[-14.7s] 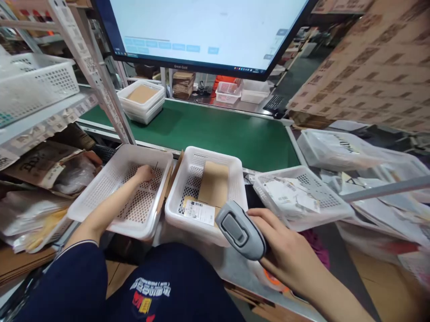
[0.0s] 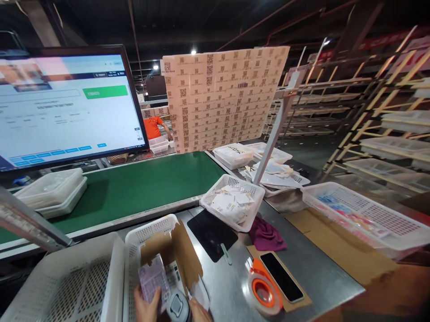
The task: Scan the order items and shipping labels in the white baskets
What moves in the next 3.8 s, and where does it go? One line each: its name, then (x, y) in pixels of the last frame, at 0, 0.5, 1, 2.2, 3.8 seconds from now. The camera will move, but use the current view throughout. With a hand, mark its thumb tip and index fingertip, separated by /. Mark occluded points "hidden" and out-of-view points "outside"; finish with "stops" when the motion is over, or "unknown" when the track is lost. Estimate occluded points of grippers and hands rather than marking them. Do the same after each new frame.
gray handheld barcode scanner: hidden hidden (170, 271) (166, 296) (158, 290)
pink plastic product pack: hidden (164, 273) (139, 236) (137, 245) (120, 246)

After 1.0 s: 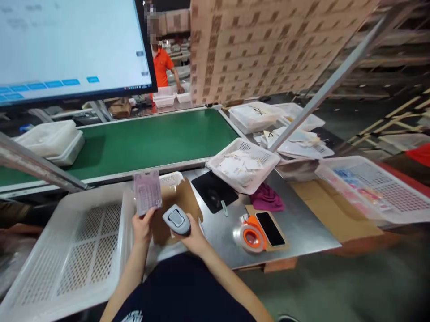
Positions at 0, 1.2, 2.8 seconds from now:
gray handheld barcode scanner: (177, 220) (173, 238) (166, 234)
pink plastic product pack: (147, 191) (146, 198) (130, 198)
left hand: (154, 209)/(151, 209) (150, 215)/(145, 211) (143, 210)/(138, 211)
right hand: (169, 234)/(175, 222) (180, 248)/(180, 242) (162, 247)/(166, 236)

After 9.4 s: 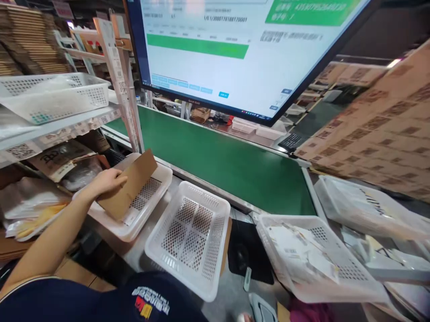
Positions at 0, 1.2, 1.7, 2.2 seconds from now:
gray handheld barcode scanner: (262, 309) (204, 270) (216, 292) (202, 262)
flat folded brown carton: (129, 185) (205, 222) stops
white shipping label: hidden (116, 209) (153, 208) (193, 207)
left hand: (126, 178)/(122, 185) (126, 208)/(124, 201) unknown

